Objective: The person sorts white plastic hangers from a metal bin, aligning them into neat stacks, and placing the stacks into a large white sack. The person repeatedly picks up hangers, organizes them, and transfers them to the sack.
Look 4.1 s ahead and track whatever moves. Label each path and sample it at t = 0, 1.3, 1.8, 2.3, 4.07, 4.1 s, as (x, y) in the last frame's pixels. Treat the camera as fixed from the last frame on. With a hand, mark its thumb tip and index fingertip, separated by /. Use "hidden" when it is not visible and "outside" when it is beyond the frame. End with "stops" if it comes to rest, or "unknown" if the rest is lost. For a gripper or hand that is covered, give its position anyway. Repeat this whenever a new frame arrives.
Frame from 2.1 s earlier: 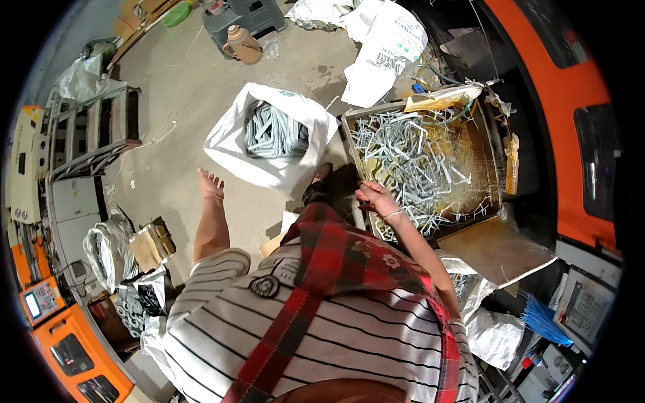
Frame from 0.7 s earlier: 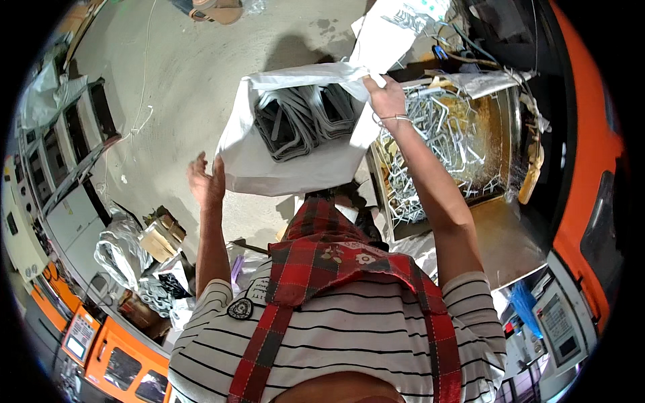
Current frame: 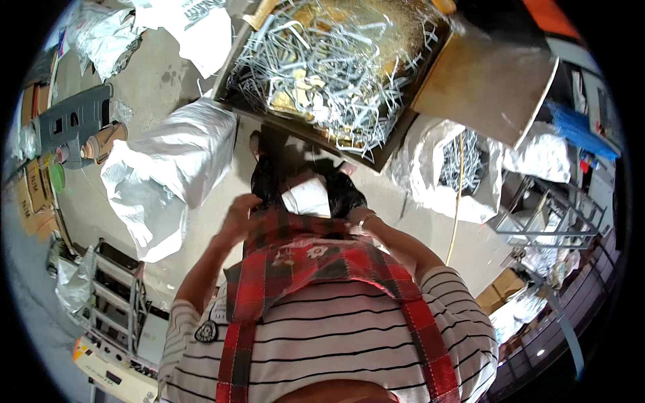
white sack of plastic scraps: (448, 166) (448, 166) (438, 193) (435, 172) (428, 161) (428, 161)
left hand: (261, 219)/(259, 202) (315, 126)/(316, 115) (402, 183)/(419, 180) (411, 165)/(405, 146) (336, 115)/(331, 91) (340, 118)/(334, 90)
right hand: (349, 230)/(353, 224) (391, 159)/(389, 156) (410, 204)/(410, 204) (438, 196)/(446, 195) (372, 95)/(373, 89) (372, 96)/(372, 90)

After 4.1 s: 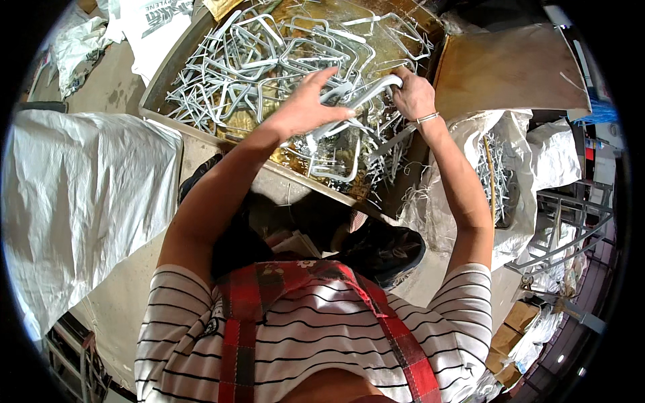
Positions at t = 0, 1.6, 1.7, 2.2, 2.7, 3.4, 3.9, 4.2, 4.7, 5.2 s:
bunch of white plastic hangers: (361, 109) (298, 44) (326, 67) (277, 71) (275, 35) (250, 61) (275, 67) (306, 71) (316, 89) (309, 88)
left hand: (351, 114)/(335, 69) (299, 54)/(295, 64) (322, 70)/(318, 71) (271, 36)/(269, 47) (297, 61)/(291, 54) (262, 37)/(266, 37) (295, 51)/(293, 54) (325, 66)/(324, 61) (338, 77)/(334, 78) (331, 88)/(325, 70)
right hand: (394, 85)/(392, 77) (365, 123)/(381, 115) (355, 113)/(371, 102) (315, 161)/(317, 143) (370, 111)/(385, 116) (351, 116)/(368, 102) (406, 106)/(415, 100) (411, 108)/(395, 84) (395, 86)/(396, 61) (354, 72)/(349, 58)

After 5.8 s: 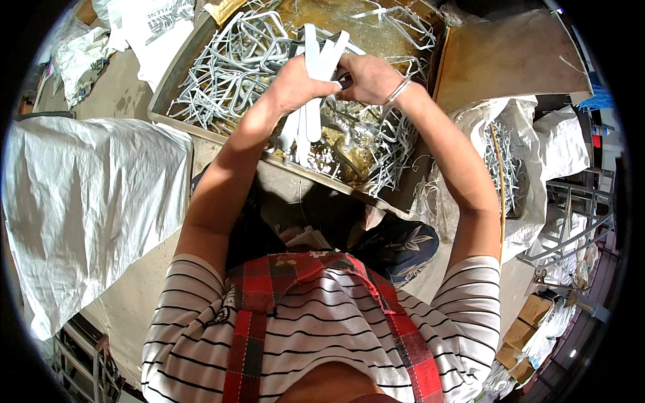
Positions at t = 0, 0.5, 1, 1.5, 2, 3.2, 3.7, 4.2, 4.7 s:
bunch of white plastic hangers: (312, 86) (301, 83) (292, 76) (290, 76) (293, 72) (275, 70) (284, 91) (300, 83) (313, 75)
left hand: (337, 89)/(338, 70) (323, 72)/(316, 62) (295, 55)/(292, 58) (282, 47)/(282, 54) (274, 50)/(281, 52) (276, 48)/(281, 51) (300, 72)/(301, 74) (304, 65)/(311, 69) (328, 82)/(324, 65)
right hand: (341, 92)/(339, 67) (368, 50)/(368, 24) (353, 109)/(352, 115) (358, 111)/(372, 92) (344, 111)/(349, 94) (369, 85)/(379, 82) (349, 106)/(354, 113) (340, 120)/(346, 121) (352, 92)/(351, 89)

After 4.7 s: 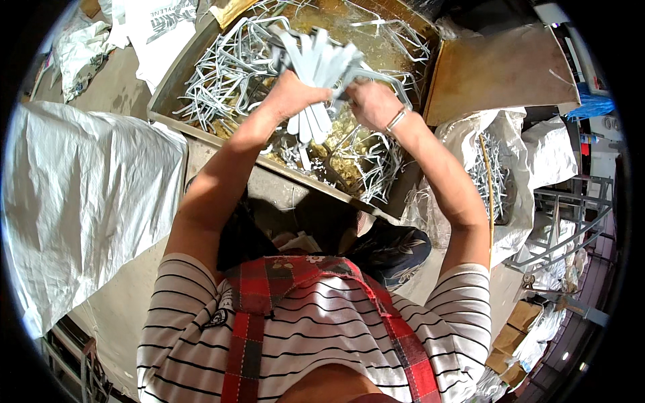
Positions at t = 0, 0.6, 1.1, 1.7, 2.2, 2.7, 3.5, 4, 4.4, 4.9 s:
bunch of white plastic hangers: (314, 83) (293, 77) (288, 77) (300, 75) (310, 89) (303, 81) (327, 94) (320, 69) (337, 78) (356, 96)
small grey plastic scrap: hidden hidden hidden hidden (417, 164) (410, 123) (375, 152) (490, 194) hidden hidden
left hand: (330, 90)/(325, 74) (290, 48)/(304, 50) (276, 47)/(289, 52) (313, 60)/(309, 56) (330, 86)/(319, 83) (288, 46)/(303, 53) (287, 53)/(296, 65) (317, 60)/(320, 61) (341, 100)/(341, 86) (348, 132)/(352, 108)
right hand: (351, 101)/(350, 97) (330, 116)/(332, 117) (337, 103)/(341, 89) (380, 130)/(386, 132) (384, 164)/(388, 166) (390, 134)/(384, 134) (381, 172)/(380, 163) (469, 197)/(480, 182) (485, 119)/(446, 120) (388, 89)/(377, 86)

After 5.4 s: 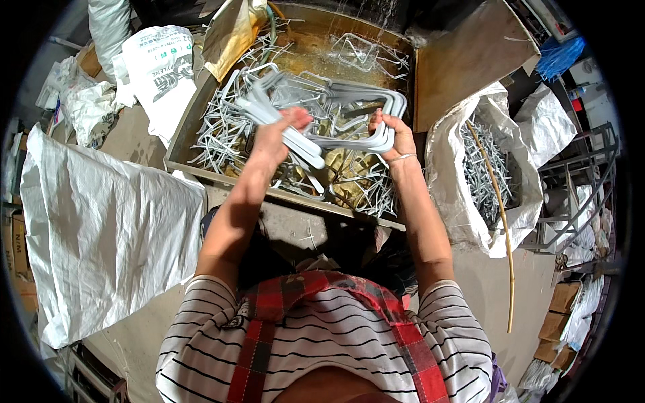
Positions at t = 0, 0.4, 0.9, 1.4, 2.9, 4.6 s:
large white woven sack: (106, 232) (106, 232) (106, 232) (106, 232) (111, 243) (119, 234)
bunch of white plastic hangers: (322, 121) (311, 125) (310, 148) (313, 154) (32, 247) hidden
left hand: (294, 110)/(298, 109) (233, 101)/(241, 108) (301, 121)/(313, 123) (293, 133)/(310, 132) (44, 285)/(22, 257) unknown
right hand: (386, 117)/(379, 110) (387, 136)/(386, 123) (333, 212)/(320, 204) (337, 155)/(330, 153) (69, 172)/(69, 120) outside

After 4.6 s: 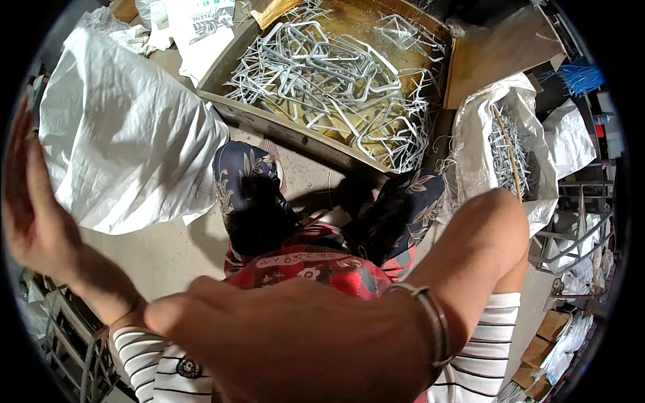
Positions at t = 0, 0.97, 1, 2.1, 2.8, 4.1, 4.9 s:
bunch of white plastic hangers: hidden (339, 84) (341, 86) (319, 61) (329, 81) (281, 49) (296, 48)
right hand: (232, 378)/(201, 334) (385, 117)/(384, 115) (385, 117)/(384, 116) (380, 136)/(386, 137) (358, 80)/(363, 82) (393, 84)/(395, 75) (397, 82)/(392, 80)

